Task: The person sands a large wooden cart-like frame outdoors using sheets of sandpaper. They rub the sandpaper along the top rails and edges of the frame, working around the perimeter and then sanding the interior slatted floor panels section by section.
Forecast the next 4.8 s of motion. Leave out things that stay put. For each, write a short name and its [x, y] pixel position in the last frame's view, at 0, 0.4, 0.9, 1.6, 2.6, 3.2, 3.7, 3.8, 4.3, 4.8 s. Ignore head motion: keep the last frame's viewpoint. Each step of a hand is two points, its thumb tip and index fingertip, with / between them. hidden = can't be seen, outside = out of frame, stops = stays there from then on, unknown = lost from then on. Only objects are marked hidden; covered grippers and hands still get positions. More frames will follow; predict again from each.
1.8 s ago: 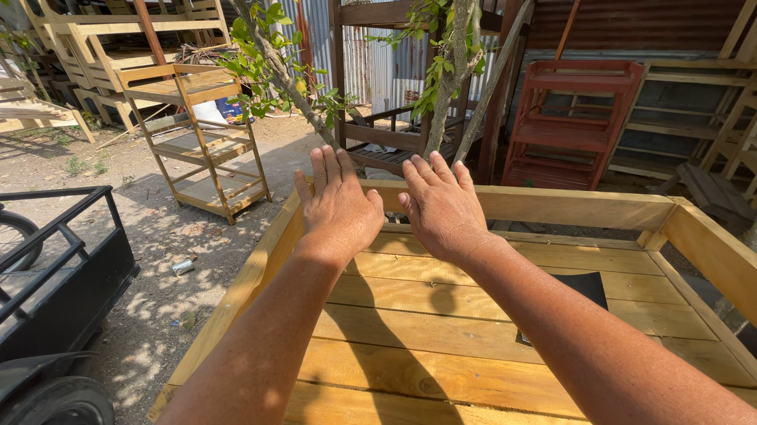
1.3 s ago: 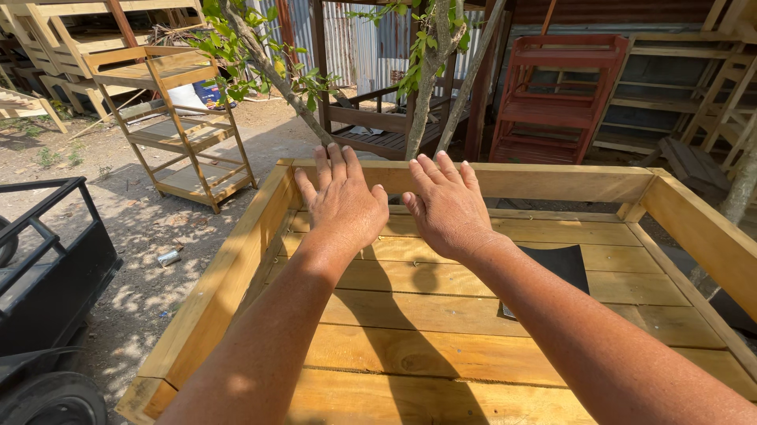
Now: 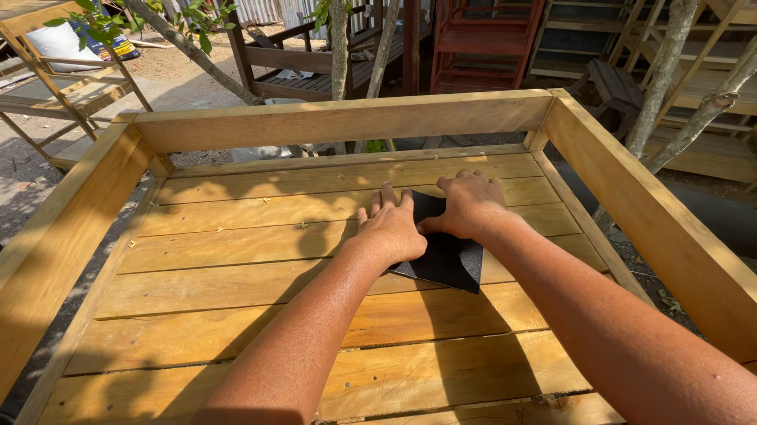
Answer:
black sandpaper sheet with yellow backing: [435, 241] [389, 202] [262, 117] [338, 126] [270, 102] [246, 96] [231, 121] [244, 119] [187, 127] [148, 120]
left hand: [416, 238]/[405, 187] [382, 191]/[333, 140] [287, 122]/[271, 82] [231, 187]/[218, 139] [252, 164]/[223, 96] [236, 146]/[202, 96] [229, 192]/[176, 140] [226, 182]/[170, 144] [231, 192]/[181, 161] [229, 188]/[204, 176]
right hand: [423, 233]/[443, 191] [390, 169]/[406, 160] [322, 120]/[317, 109] [383, 122]/[359, 87] [337, 140]/[324, 111] [326, 140]/[295, 94] [286, 147]/[254, 123] [297, 147]/[265, 124] [256, 161]/[219, 140] [213, 150]/[181, 127]

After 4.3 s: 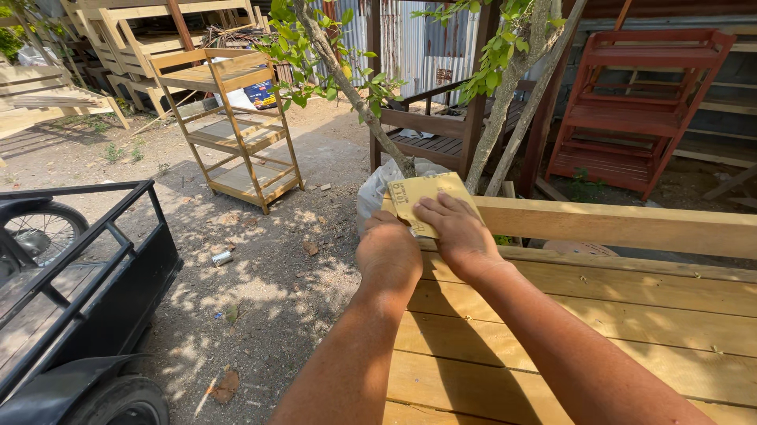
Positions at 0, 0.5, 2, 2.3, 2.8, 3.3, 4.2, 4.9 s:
black sandpaper sheet with yellow backing: [431, 203] [405, 194] [394, 193] [396, 194] [453, 195] [559, 200] [423, 190] [692, 208]
left hand: [409, 253]/[371, 218] [412, 251]/[388, 235] [397, 240]/[383, 228] [405, 240]/[391, 230] [393, 249]/[379, 233] [395, 242]/[380, 229] [394, 241]/[386, 234] [383, 253]/[356, 215]
right hand: [443, 229]/[413, 206] [407, 214]/[384, 190] [371, 207]/[371, 188] [366, 206]/[369, 187] [466, 212]/[436, 190] [558, 215]/[536, 185] [400, 194]/[400, 184] [673, 226]/[667, 184]

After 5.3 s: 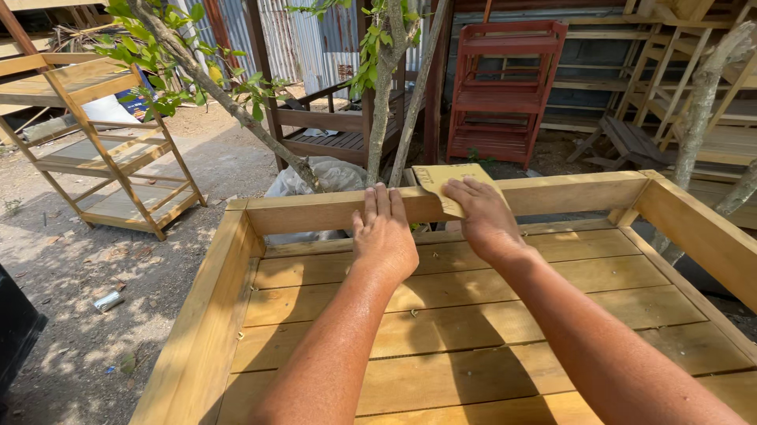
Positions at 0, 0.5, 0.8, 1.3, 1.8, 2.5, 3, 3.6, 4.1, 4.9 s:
black sandpaper sheet with yellow backing: [459, 188] [502, 182] [604, 170] [620, 171] [617, 178] [627, 177] [631, 186] [622, 171] [534, 181] [553, 180]
left hand: [397, 241]/[387, 186] [433, 238]/[423, 179] [424, 239]/[416, 180] [428, 247]/[412, 183] [435, 248]/[417, 179] [417, 241]/[415, 181] [416, 243]/[414, 182] [415, 238]/[412, 177] [403, 232]/[410, 179] [391, 238]/[390, 182]
right hand: [466, 207]/[439, 179] [508, 207]/[480, 175] [607, 185]/[585, 156] [620, 184]/[593, 161] [604, 182]/[587, 160] [609, 201]/[606, 182] [611, 187]/[600, 171] [601, 174]/[594, 163] [538, 189]/[513, 166] [540, 197]/[526, 167]

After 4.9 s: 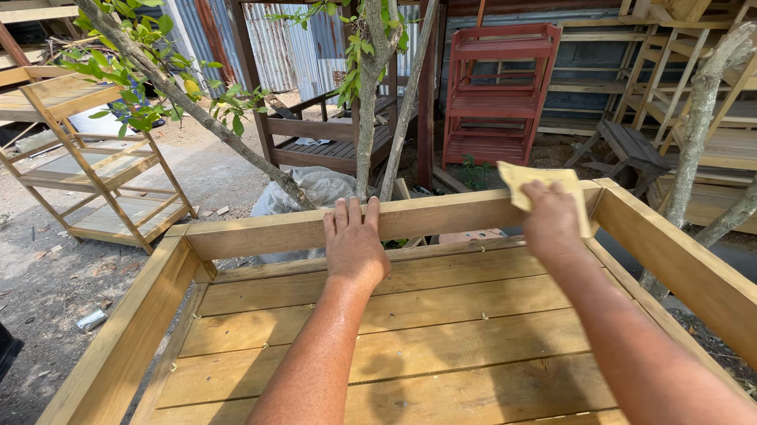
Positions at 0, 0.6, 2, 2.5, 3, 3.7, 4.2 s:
black sandpaper sheet with yellow backing: [544, 196] [500, 199] [453, 204] [613, 188] [627, 189] [616, 185] [622, 193]
right hand: [530, 214]/[515, 182] [496, 218]/[478, 173] [463, 221]/[433, 196] [606, 195]/[585, 177] [612, 197]/[599, 185] [607, 200]/[590, 175] [611, 205]/[589, 177]

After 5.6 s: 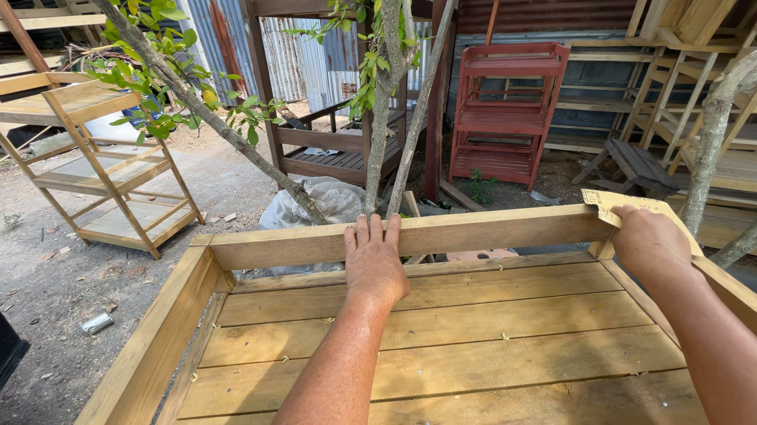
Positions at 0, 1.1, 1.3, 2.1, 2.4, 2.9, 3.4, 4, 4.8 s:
black sandpaper sheet with yellow backing: [639, 215] [634, 209] [637, 211] [514, 218] [600, 208] [636, 210] [608, 204] [622, 198] [618, 196]
right hand: [626, 224]/[607, 198] [615, 226]/[612, 215] [618, 220]/[604, 193] [523, 232]/[497, 210] [589, 213]/[574, 200] [626, 218]/[608, 201] [619, 223]/[595, 200] [611, 196]/[617, 200] [603, 196]/[607, 189]

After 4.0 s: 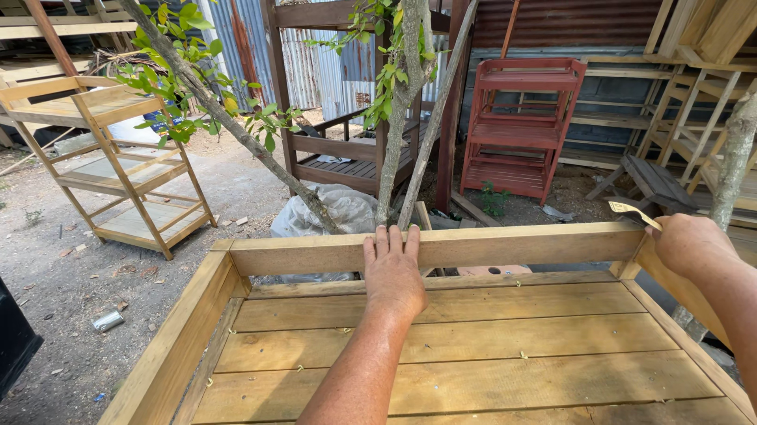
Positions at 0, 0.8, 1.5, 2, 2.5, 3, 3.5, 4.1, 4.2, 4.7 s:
black sandpaper sheet with yellow backing: [643, 217] [639, 215] [601, 233] [572, 234] [473, 234] [441, 233] [389, 237] [378, 240] [445, 237] [524, 230]
left hand: [407, 287]/[412, 226] [407, 288]/[411, 227] [408, 292]/[415, 226] [338, 309]/[322, 244] [352, 326]/[325, 304] [360, 328]/[331, 303] [355, 329]/[329, 305] [358, 332]/[334, 307] stops
right hand: [633, 214]/[638, 219] [623, 214]/[627, 207] [593, 248]/[571, 214] [564, 257]/[547, 220] [475, 253]/[451, 223] [449, 258]/[423, 225] [406, 259]/[376, 236] [392, 263]/[366, 238] [454, 259]/[428, 230] [512, 239]/[498, 211]

